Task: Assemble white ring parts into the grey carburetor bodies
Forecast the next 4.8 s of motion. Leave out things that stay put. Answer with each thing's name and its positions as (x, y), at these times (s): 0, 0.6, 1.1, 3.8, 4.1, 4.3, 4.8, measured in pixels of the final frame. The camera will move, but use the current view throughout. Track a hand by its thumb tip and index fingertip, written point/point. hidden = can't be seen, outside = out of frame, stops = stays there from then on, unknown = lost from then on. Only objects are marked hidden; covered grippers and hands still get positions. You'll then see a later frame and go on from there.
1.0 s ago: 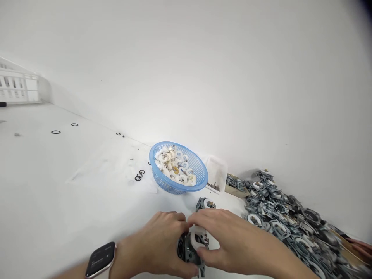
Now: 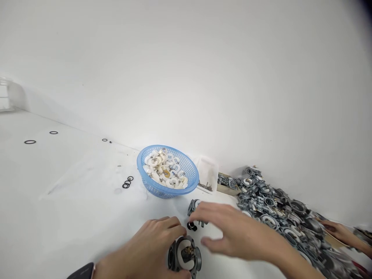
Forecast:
grey carburetor body: (185, 257) (190, 244) hidden hidden (190, 250) (190, 253) (190, 254)
left hand: outside/(185, 248) (183, 247)/(183, 242) unknown
right hand: (204, 239)/(191, 223) (203, 184)/(203, 180) (198, 184)/(199, 181) unknown

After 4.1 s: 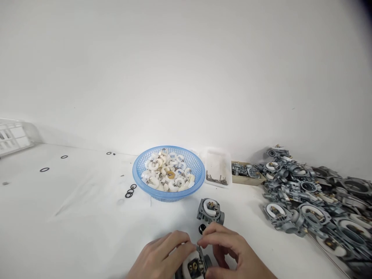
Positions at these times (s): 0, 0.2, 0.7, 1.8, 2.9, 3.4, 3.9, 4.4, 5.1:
grey carburetor body: (195, 267) (194, 272) (194, 274) (194, 273) (194, 272) (194, 272) (194, 274) (194, 274) (195, 278)
thin metal hinge pin: (201, 253) (200, 255) (200, 255) (200, 259) (201, 260) (201, 261) (200, 262) (202, 263) (202, 266)
left hand: outside/(198, 251) outside/(197, 251) outside/(197, 253) outside/(197, 253) outside/(195, 254) outside/(197, 252) outside/(196, 257) (200, 278)/(198, 251) outside/(195, 257)
right hand: (206, 277)/(198, 252) (206, 277)/(196, 251) (205, 277)/(194, 252) outside/(199, 262) outside/(201, 262) (205, 278)/(200, 261) outside/(199, 263) (205, 277)/(199, 260) (206, 272)/(201, 264)

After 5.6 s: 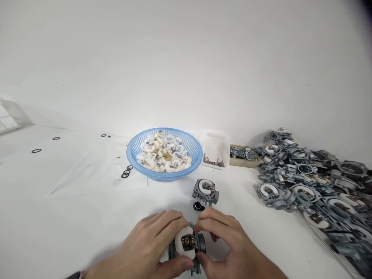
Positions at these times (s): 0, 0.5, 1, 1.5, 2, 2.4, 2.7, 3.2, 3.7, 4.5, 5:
grey carburetor body: (187, 249) (187, 249) (187, 249) (186, 249) (187, 250) (187, 250) (186, 250) (185, 254) stops
white ring float: (184, 243) (184, 244) (184, 244) (184, 244) (184, 246) (184, 246) (184, 247) (183, 251) (183, 250) (184, 256) (184, 253)
thin metal hinge pin: (195, 240) (195, 241) (195, 242) (195, 241) (195, 242) (195, 243) (195, 244) (196, 247) stops
left hand: (190, 261)/(190, 232) (191, 272)/(191, 231) (186, 270)/(189, 235) (185, 271)/(192, 230) (186, 273)/(191, 226) (185, 267)/(191, 229) (186, 274)/(191, 237) outside/(191, 231) (182, 273)/(191, 235) outside/(190, 246) outside/(189, 240)
right hand: (207, 248)/(195, 238) (206, 251)/(197, 240) (206, 248)/(196, 241) (207, 245)/(195, 238) (206, 245)/(197, 239) (207, 248)/(196, 243) (207, 248)/(196, 242) (214, 255)/(198, 242) (214, 254)/(200, 243) (212, 259)/(201, 253) (211, 253)/(200, 253)

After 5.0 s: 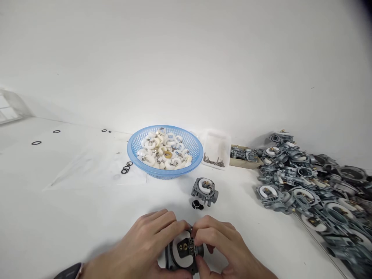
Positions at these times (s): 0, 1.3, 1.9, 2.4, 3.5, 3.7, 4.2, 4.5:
grey carburetor body: (183, 252) (183, 252) (183, 242) (182, 242) (250, 171) (251, 171) (256, 171) (256, 171)
white ring float: (181, 250) (181, 250) (181, 238) (181, 242) (250, 167) (251, 167) (258, 165) (259, 166)
left hand: outside/(187, 238) (189, 278)/(189, 236) (191, 273)/(189, 219) (176, 229)/(180, 205) (178, 240)/(185, 218) (179, 246)/(185, 221) stops

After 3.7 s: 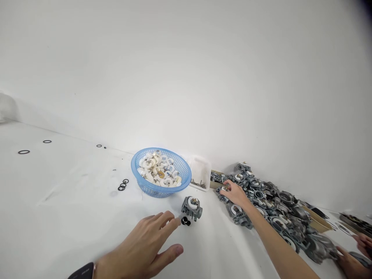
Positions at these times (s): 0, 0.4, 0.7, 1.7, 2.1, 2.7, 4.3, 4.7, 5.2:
grey carburetor with white ring fitted: (192, 208) (192, 208) (192, 208) (209, 213) (259, 243) (263, 234) (256, 200) stops
small black knob with metal ring: (186, 222) (186, 222) (186, 222) (186, 222) (186, 222) (186, 222) (183, 233) (185, 230) (182, 239)
right hand: (222, 188)/(223, 187) (226, 188)/(228, 184) (212, 192)/(211, 185) (209, 219)/(208, 195) (256, 243)/(252, 223) (254, 229)/(258, 218) (187, 237)/(188, 236) (188, 231)/(179, 226) (184, 239)/(181, 235)

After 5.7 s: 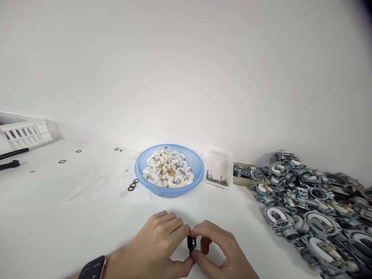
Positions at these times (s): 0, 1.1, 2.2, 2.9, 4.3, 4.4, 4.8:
small black knob with metal ring: (192, 245) (183, 244) (186, 259) (184, 261) (187, 264) stops
left hand: (185, 249)/(185, 244) (181, 250)/(189, 242) (180, 263)/(182, 272) (176, 266)/(186, 265) (181, 262)/(193, 260) (182, 262)/(193, 262) (182, 264)/(191, 266)
right hand: (198, 253)/(190, 240) (192, 257)/(187, 242) (200, 267)/(187, 261) (200, 270)/(187, 265) (195, 272)/(197, 272) (199, 273)/(199, 274) (199, 274)/(197, 275)

